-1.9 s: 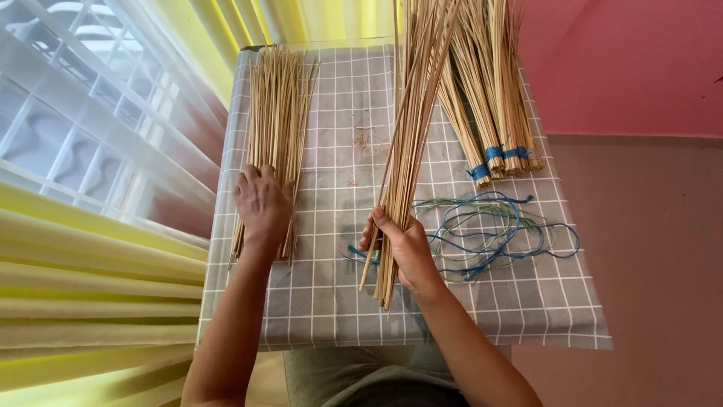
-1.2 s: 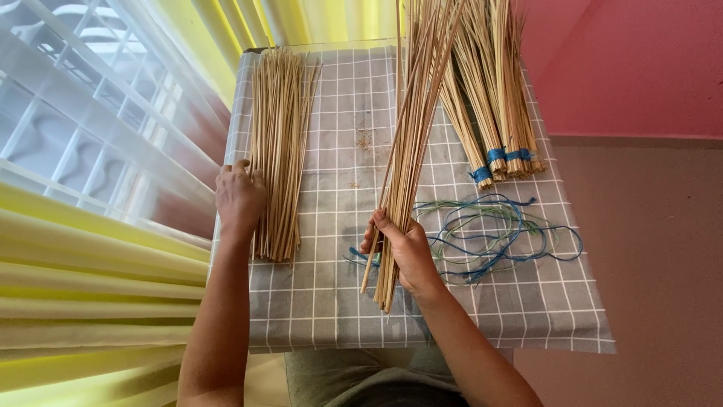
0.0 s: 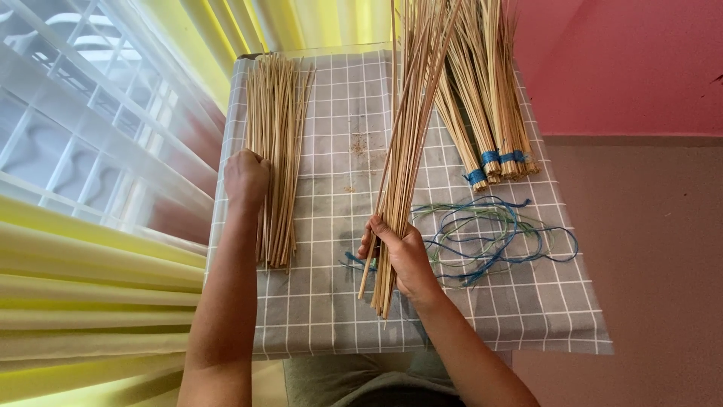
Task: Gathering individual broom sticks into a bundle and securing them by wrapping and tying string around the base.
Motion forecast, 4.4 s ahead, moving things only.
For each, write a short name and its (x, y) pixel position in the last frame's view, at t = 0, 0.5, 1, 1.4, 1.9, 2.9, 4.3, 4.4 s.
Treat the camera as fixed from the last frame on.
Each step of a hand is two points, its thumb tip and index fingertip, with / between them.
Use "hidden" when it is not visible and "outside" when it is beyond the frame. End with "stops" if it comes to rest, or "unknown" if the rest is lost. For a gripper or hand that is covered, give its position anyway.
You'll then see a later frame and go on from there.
bundle of broom sticks: (407, 145) (407, 145) (406, 144) (382, 144) (393, 151) (405, 149) stops
pair of thin broom sticks: hidden hidden (311, 172) (354, 173) hidden hidden hidden hidden
thin broom stick: hidden hidden hidden hidden hidden hidden (263, 140) (290, 158)
left hand: (265, 163)/(261, 168) (263, 162)/(259, 165) (307, 157)/(305, 154) (356, 170)/(354, 163) (328, 168)/(334, 169) (261, 154)/(256, 152) (263, 125)/(260, 122) (284, 129)/(282, 126)
right hand: (375, 216)/(371, 227) (376, 217)/(371, 228) (376, 207)/(371, 217) (361, 216)/(364, 232) (365, 220)/(361, 225) (375, 219)/(369, 224) (375, 216)/(368, 220) (376, 213)/(369, 217)

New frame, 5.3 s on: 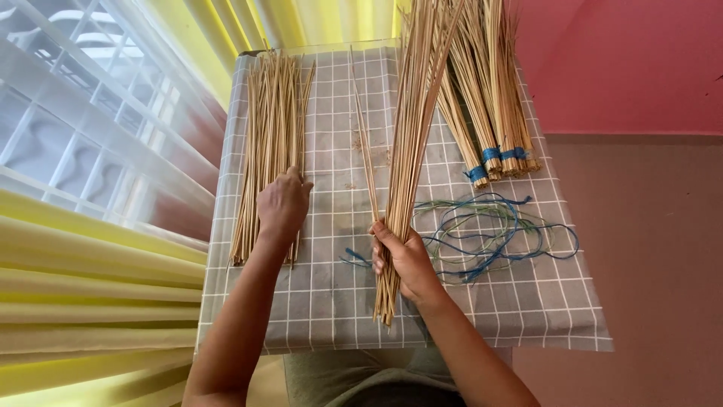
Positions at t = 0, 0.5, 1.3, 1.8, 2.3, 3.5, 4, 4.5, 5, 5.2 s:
bundle of broom sticks: (409, 147) (407, 147) (412, 148) (416, 148) (411, 143) (411, 147) (413, 146) (413, 148) (416, 141) (413, 130)
thin broom stick: hidden hidden (278, 153) (278, 141) (346, 166) hidden hidden hidden hidden hidden
thin broom stick: hidden hidden hidden hidden hidden hidden hidden hidden (270, 147) (307, 152)
left hand: (309, 186)/(298, 188) (288, 188)/(284, 193) (274, 175)/(272, 179) (276, 166)/(277, 171) (355, 194)/(352, 193) (270, 181)/(268, 185) (287, 195)/(283, 201) (297, 194)/(285, 199) (279, 177)/(279, 186) (311, 186)/(316, 187)
right hand: (376, 222)/(373, 230) (375, 221)/(371, 230) (377, 221)/(374, 230) (381, 219)/(375, 228) (373, 214)/(367, 226) (375, 222)/(372, 232) (377, 222)/(372, 232) (377, 221)/(372, 232) (382, 212)/(373, 224) (376, 196)/(363, 202)

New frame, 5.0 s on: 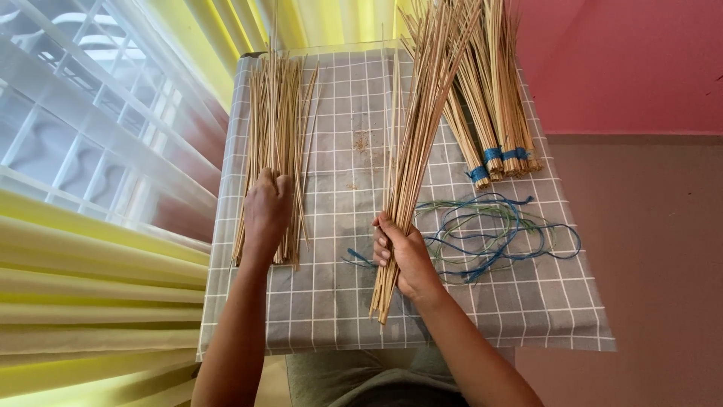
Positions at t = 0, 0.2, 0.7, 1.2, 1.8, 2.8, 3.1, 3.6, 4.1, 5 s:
bundle of broom sticks: (418, 141) (415, 130) (421, 123) (475, 124) (323, 101) (330, 99) (341, 105) (338, 102) stops
thin broom stick: (272, 147) (310, 152) (385, 175) hidden hidden hidden hidden hidden hidden hidden
left hand: (281, 177)/(281, 186) (313, 185)/(318, 186) (379, 219)/(375, 222) (293, 188)/(297, 188) (375, 159)/(348, 97) (369, 138)/(358, 167) (388, 157)/(371, 171) (383, 142)/(364, 171) (377, 163)/(363, 184) (378, 153)/(363, 182)
right hand: (383, 211)/(375, 223) (378, 195)/(365, 202) (376, 187)/(376, 211) (423, 163)/(412, 174) (319, 180)/(327, 183) (337, 210)/(339, 208) (343, 204)/(341, 203) (326, 213)/(339, 216) (343, 225)/(358, 214) (343, 221)/(353, 214)

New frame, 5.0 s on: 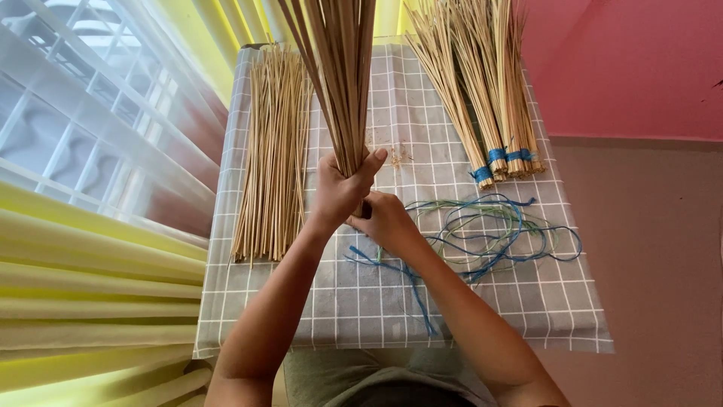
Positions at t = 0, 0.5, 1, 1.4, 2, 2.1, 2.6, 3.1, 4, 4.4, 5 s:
bundle of broom sticks: (342, 96) (340, 100) (230, 121) (315, 114) (253, 188) (255, 199) (255, 237) (249, 254) (246, 254) (246, 255) (257, 263)
left hand: (385, 150)/(369, 179) (379, 165)/(361, 191) (325, 155)/(316, 188) (332, 175)/(334, 160) (391, 236)/(403, 227) (390, 238)/(401, 229) (365, 227)/(360, 234) (363, 232)/(358, 242) (365, 240)/(358, 247) (364, 241)/(359, 247) (375, 253)/(371, 253)
right hand: (345, 218)/(355, 211) (351, 227)/(363, 225) (356, 229)/(362, 226) (388, 234)/(398, 247) (395, 284)/(419, 280) (395, 281)/(411, 280) (448, 181)/(426, 181) (408, 232)/(410, 219) (417, 237)/(412, 223) (420, 237)/(415, 227) (405, 206)/(385, 214)

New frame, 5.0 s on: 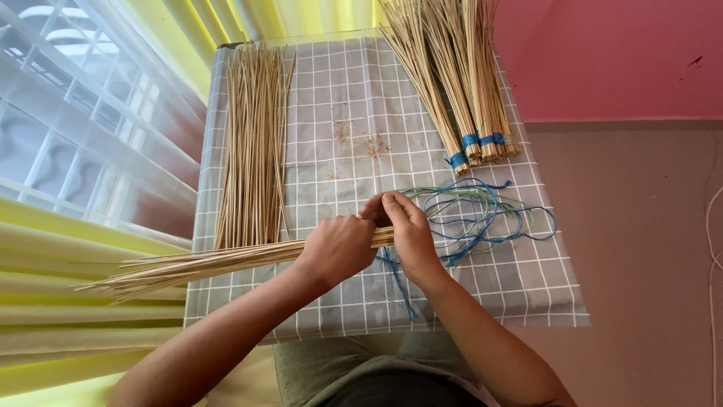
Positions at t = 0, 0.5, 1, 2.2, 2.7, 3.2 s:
bundle of broom sticks: (243, 258) (227, 250) (232, 251) (243, 242) (240, 263) (263, 228)
left hand: (361, 243)/(357, 244) (353, 243)/(349, 248) (361, 244)/(353, 249) (360, 221)/(354, 233) (358, 237)/(357, 229) (384, 211)/(392, 202)
right hand: (387, 195)/(368, 204) (380, 206)/(365, 217) (390, 247)/(399, 244) (417, 177)/(395, 167) (415, 227)/(409, 211) (426, 202)/(422, 188)

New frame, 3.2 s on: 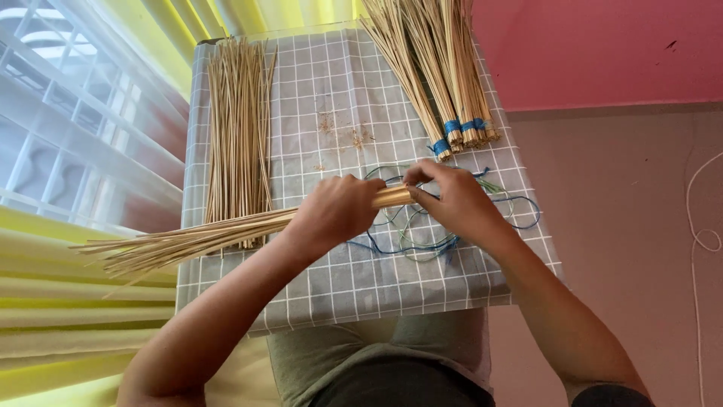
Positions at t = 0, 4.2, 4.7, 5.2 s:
bundle of broom sticks: (249, 227) hidden (6, 222) outside
blue string: (416, 194) (273, 42) (323, 47) (365, 92)
right hand: (410, 194)/(406, 181) (448, 128)/(433, 140) (617, 50)/(602, 60) (695, 55)/(691, 52)

